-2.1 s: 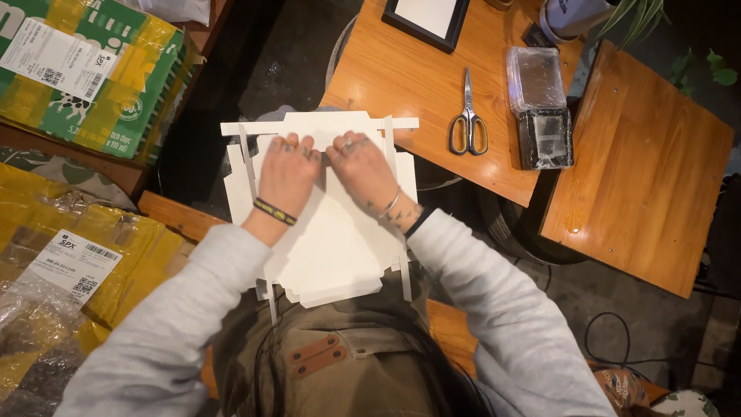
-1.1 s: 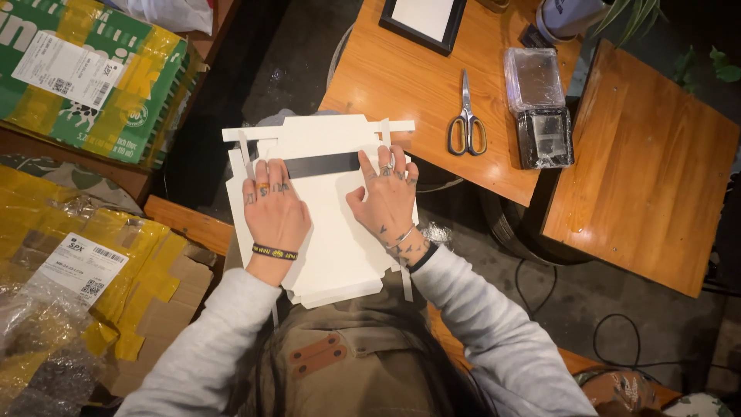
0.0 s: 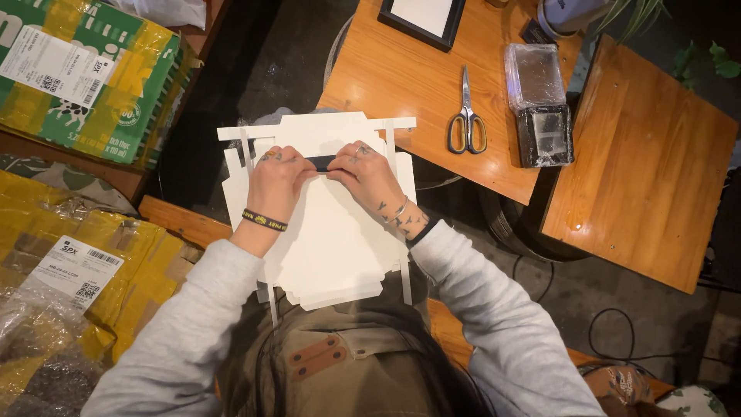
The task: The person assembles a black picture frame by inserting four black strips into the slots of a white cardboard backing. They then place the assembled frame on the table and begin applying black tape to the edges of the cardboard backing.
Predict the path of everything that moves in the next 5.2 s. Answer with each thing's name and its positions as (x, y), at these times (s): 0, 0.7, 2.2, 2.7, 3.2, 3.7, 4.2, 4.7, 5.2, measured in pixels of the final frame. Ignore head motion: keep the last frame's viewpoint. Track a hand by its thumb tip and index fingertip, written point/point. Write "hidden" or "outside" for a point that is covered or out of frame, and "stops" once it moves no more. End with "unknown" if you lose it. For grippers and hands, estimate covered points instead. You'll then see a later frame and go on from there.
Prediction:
left hand: (317, 173)/(311, 172) (314, 165)/(273, 103) (272, 190)/(246, 169) (297, 192)/(279, 171) (285, 206)/(269, 174) (282, 206)/(282, 169) (310, 172)/(311, 163) (315, 159)/(312, 165) (311, 157)/(314, 160)
right hand: (326, 173)/(330, 171) (330, 165)/(359, 120) (387, 167)/(396, 150) (358, 172)/(367, 163) (370, 186)/(382, 162) (373, 187)/(366, 159) (353, 169)/(349, 160) (344, 154)/(342, 154) (340, 155)/(341, 153)

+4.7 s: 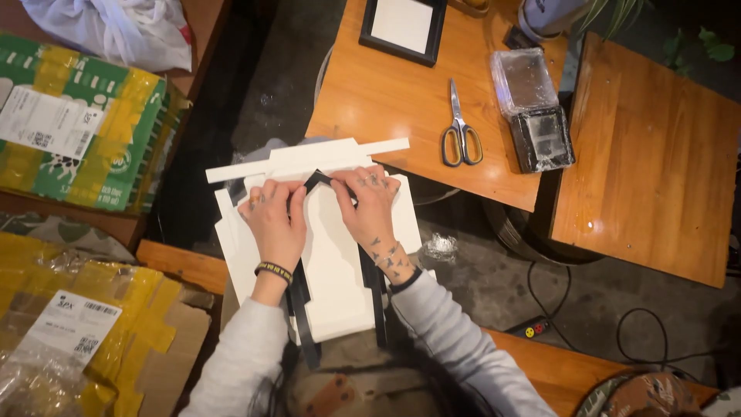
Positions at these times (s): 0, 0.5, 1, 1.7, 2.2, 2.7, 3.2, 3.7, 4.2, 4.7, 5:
left hand: (303, 189)/(302, 195) (299, 187)/(302, 190) (308, 192)/(308, 193) (309, 191)/(309, 193) (308, 193)/(310, 195) (310, 194)/(307, 198) (307, 192)/(306, 197) (309, 192)/(307, 196) (309, 191)/(307, 195) (305, 188)/(308, 181) (302, 194)/(309, 191)
right hand: (332, 182)/(330, 181) (327, 183)/(328, 180) (325, 181)/(326, 184) (321, 186)/(322, 188) (323, 185)/(323, 191) (322, 190)/(326, 195) (322, 190)/(325, 200) (322, 189)/(324, 197) (324, 192)/(326, 194) (324, 193)/(325, 179) (322, 196)/(325, 191)

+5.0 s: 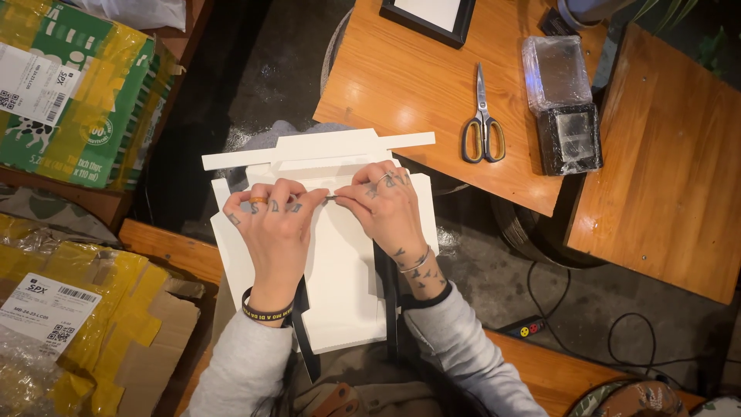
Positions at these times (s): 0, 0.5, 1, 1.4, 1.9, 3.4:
left hand: (313, 193)/(321, 191) (297, 226)/(326, 195) (281, 227)/(329, 208) (284, 222)/(275, 192) (290, 216)/(273, 213) (287, 223)/(287, 200)
right hand: (335, 196)/(339, 191) (376, 207)/(340, 197) (385, 210)/(378, 157) (384, 210)/(398, 159) (378, 207)/(390, 196) (376, 206)/(378, 185)

